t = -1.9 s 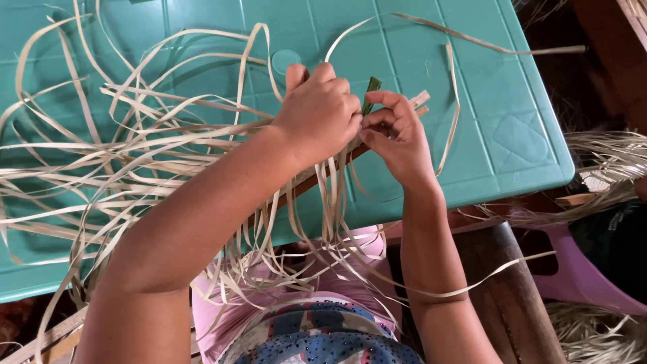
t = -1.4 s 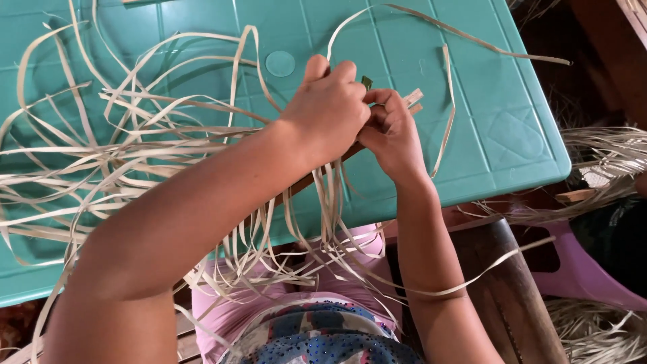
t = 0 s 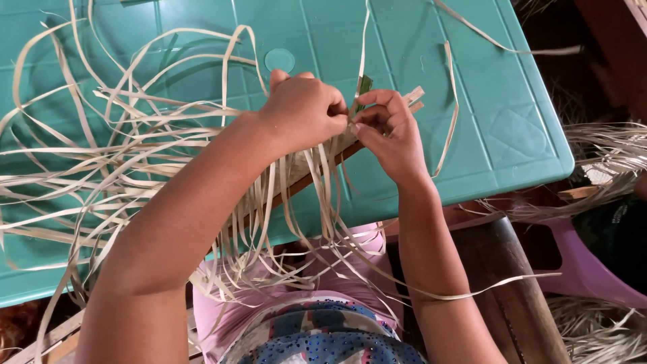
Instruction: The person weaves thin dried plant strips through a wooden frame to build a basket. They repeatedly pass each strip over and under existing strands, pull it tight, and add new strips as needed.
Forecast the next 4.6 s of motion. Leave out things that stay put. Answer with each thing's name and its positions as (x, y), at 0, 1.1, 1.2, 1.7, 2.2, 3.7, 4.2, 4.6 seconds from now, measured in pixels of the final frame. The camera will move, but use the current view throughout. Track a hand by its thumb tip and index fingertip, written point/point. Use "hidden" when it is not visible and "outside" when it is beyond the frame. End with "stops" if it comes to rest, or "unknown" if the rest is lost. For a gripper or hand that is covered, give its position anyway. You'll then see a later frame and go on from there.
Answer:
long dried weaving strip: (349, 184) (349, 184) (349, 184) (349, 184) (349, 184) (345, 166) (349, 158) (408, 22)
left hand: (341, 117)/(333, 128) (324, 107)/(329, 120) (327, 107)/(329, 119) (334, 113)/(332, 115) (335, 111)/(335, 123) (328, 109)/(337, 124) (327, 112)/(327, 125) (335, 112)/(329, 127)
right hand: (356, 130)/(360, 101) (351, 125)/(350, 100) (351, 126)/(348, 99) (351, 117)/(346, 101) (349, 117)/(353, 101) (353, 108)/(353, 107) (351, 102)/(349, 103) (485, 13)/outside

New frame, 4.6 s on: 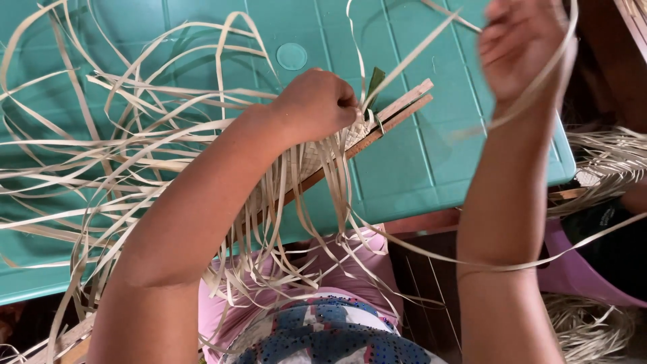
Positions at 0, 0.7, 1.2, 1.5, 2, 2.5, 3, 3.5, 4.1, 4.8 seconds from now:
long dried weaving strip: (445, 24) (359, 29) (298, 30) (300, 30) (298, 36) (295, 31) (298, 31) (330, 23) (391, 29) (362, 27)
left hand: (352, 110)/(345, 125) (338, 112)/(347, 117) (344, 112)/(353, 103) (346, 113)/(348, 96) (329, 113)/(333, 116) (337, 109)/(331, 116) (341, 108)/(321, 119) (348, 104)/(339, 116) (355, 107)/(344, 116) (353, 107)/(346, 116)
right hand: (509, 17)/outside (357, 120)/(358, 117) (349, 116)/(361, 121) (350, 117)/(361, 122) (350, 122)/(364, 125) (349, 120)/(364, 122) (347, 117)/(359, 121) (364, 115)/(363, 114) (362, 107)/(368, 111) (367, 100)/(371, 102)

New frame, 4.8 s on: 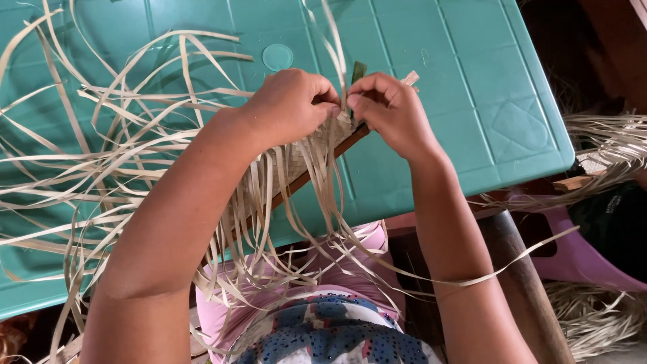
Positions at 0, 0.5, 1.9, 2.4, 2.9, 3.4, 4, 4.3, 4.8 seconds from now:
long dried weaving strip: (332, 28) (415, 64) (393, 34) (397, 26) (486, 35) (387, 94) (435, 164) (429, 168) (394, 91)
right hand: (350, 100)/(354, 101) (345, 125)/(347, 122) (356, 102)/(355, 104) (355, 69)/(357, 57) outside (411, 141)/(408, 132) (445, 70)/(437, 59) (407, 129)/(406, 91) (366, 55)/(354, 44)

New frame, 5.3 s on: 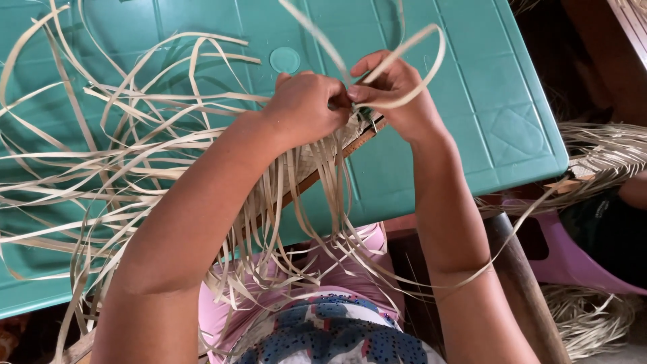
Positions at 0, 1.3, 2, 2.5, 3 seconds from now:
partly woven basket on wooden frame: (301, 162) (306, 165) (316, 168) (307, 159) (310, 158)
long dried weaving strip: (437, 45) (435, 10) (428, 63) (298, 171) (206, 334)
left hand: (341, 107)/(340, 116) (355, 105)/(355, 110) (360, 106)/(346, 117) (271, 308)/(274, 298) (316, 135)/(291, 143)
right hand: (349, 90)/(357, 76) (378, 94)/(379, 78) (393, 93)/(383, 69) (394, 62)/(365, 59) (368, 86)/(347, 54)

